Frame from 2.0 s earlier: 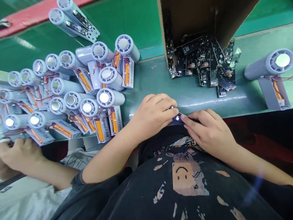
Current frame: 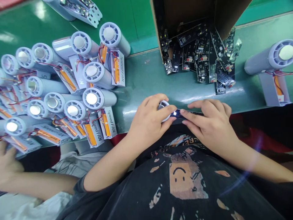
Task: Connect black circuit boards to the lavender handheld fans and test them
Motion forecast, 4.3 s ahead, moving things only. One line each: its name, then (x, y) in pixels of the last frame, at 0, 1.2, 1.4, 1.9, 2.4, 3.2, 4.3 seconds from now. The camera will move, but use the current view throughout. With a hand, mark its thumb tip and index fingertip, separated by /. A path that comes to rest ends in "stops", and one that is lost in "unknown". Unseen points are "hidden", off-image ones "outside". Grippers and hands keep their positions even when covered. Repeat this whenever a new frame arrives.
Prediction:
lavender handheld fan with circuit board: (174, 114) outside outside outside stops
lavender handheld fan with orange battery: (273, 70) (273, 70) (273, 70) (275, 72) (178, 108) (173, 109) (162, 109)
black circuit board: hidden hidden hidden hidden hidden (185, 120) (149, 118)
right hand: (187, 119)/(183, 110) outside outside (259, 94)/(267, 93) (188, 118)/(188, 113) (203, 130)/(196, 131) (168, 115)/(165, 117)

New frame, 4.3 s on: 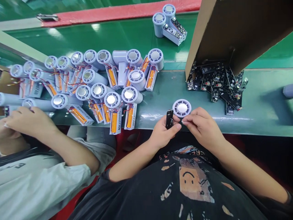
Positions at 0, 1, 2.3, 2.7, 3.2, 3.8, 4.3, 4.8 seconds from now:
lavender handheld fan with orange battery: (183, 115) (185, 114) (183, 114) (184, 113) (184, 115) (187, 120) (189, 120) (191, 118)
black circuit board: (169, 120) (160, 119) (168, 123) (170, 123) (170, 124) (170, 123) (174, 124) (171, 121)
left hand: (182, 125)/(178, 122) (160, 119)/(165, 118) (169, 126)/(173, 115) (169, 126)/(178, 116) (172, 124)/(177, 118) (174, 124)/(179, 117) (175, 124)/(186, 119) (170, 123)/(180, 119)
right hand: (185, 121)/(182, 122) (184, 121)/(181, 121) (181, 118)/(179, 121) (181, 117)/(181, 122) (180, 119)/(180, 123) (199, 121)/(197, 111) (203, 115)/(200, 114) (205, 110)/(204, 107)

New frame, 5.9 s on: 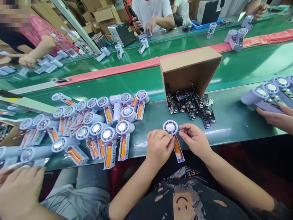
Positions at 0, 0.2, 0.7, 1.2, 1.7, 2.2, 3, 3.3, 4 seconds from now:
left hand: (173, 137)/(173, 140) (172, 140)/(175, 141) (162, 144)/(164, 138) (169, 144)/(169, 143) (170, 144)/(168, 145) (167, 143)/(166, 138) (164, 145)/(167, 140) (169, 145)/(169, 149) (167, 142)/(167, 137)
right hand: (179, 133)/(178, 128) (180, 131)/(179, 127) (175, 137)/(169, 132) (173, 139)/(168, 139) (172, 144)/(169, 145) (172, 140)/(171, 140) (173, 141)/(170, 145) (171, 142)/(169, 146) (170, 137)/(168, 140)

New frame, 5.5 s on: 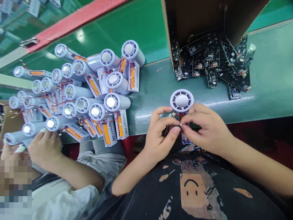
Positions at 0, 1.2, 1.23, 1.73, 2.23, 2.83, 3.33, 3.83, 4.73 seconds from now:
lavender handheld fan with orange battery: (183, 112) (182, 111) (182, 111) (181, 113) (182, 111) (182, 111) (180, 112) (176, 111) (180, 114)
black circuit board: (170, 122) (172, 120) (172, 120) (171, 122) (182, 130) (192, 130) (191, 133) (188, 130) (192, 126)
left hand: (179, 126)/(179, 126) (172, 123)/(174, 113) (172, 123)/(174, 114) (173, 126)/(178, 116) unknown
right hand: (183, 124)/(181, 128) (179, 114)/(182, 122) (179, 114)/(182, 122) (180, 114)/(180, 121) (179, 136)/(187, 135) (189, 141)/(194, 149) (187, 136)/(183, 136) (182, 127)/(184, 135) (185, 121)/(189, 130)

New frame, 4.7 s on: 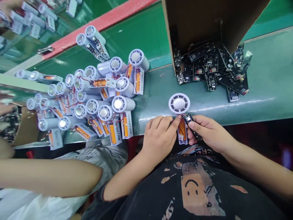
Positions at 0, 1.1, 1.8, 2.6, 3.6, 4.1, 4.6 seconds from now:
lavender handheld fan with orange battery: (181, 116) (185, 113) (186, 113) (189, 117) (190, 117) (196, 120) (191, 118)
black circuit board: (192, 126) (197, 114) (195, 113) (200, 119) (199, 120) (206, 121) (197, 118)
left hand: (175, 126)/(179, 117) (178, 124)/(183, 115) (176, 119)/(182, 107) (185, 118)/(189, 105) (190, 120)/(193, 107) (192, 119)/(193, 116) (190, 120)/(194, 112)
right hand: (185, 121)/(189, 131) (194, 114)/(191, 113) (193, 114)/(190, 111) (200, 116)/(192, 117) (197, 120)/(195, 114) (226, 127)/(223, 120) (197, 119)/(194, 117)

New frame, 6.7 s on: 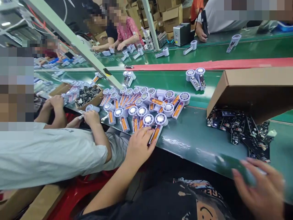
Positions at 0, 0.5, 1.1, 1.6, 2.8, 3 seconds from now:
lavender handheld fan with orange battery: (158, 126) (158, 127) (185, 146) (203, 141) (209, 133) (213, 132)
lavender handheld fan with orange battery: (148, 126) (147, 129) (151, 134) (175, 135) (195, 135) (198, 134)
lavender handheld fan with orange battery: (141, 118) (141, 118) (141, 118) (151, 130) (180, 136) (183, 131)
left hand: (154, 138)/(154, 132) (147, 143)/(147, 134) (149, 147)/(147, 137) (171, 148)/(173, 139) (184, 154)/(188, 155) (188, 148)/(192, 150)
right hand: (233, 168)/(242, 158) (150, 151)/(152, 140) (189, 162)/(189, 153) (200, 158)/(204, 151) (198, 147)/(199, 137) (199, 148)/(204, 137)

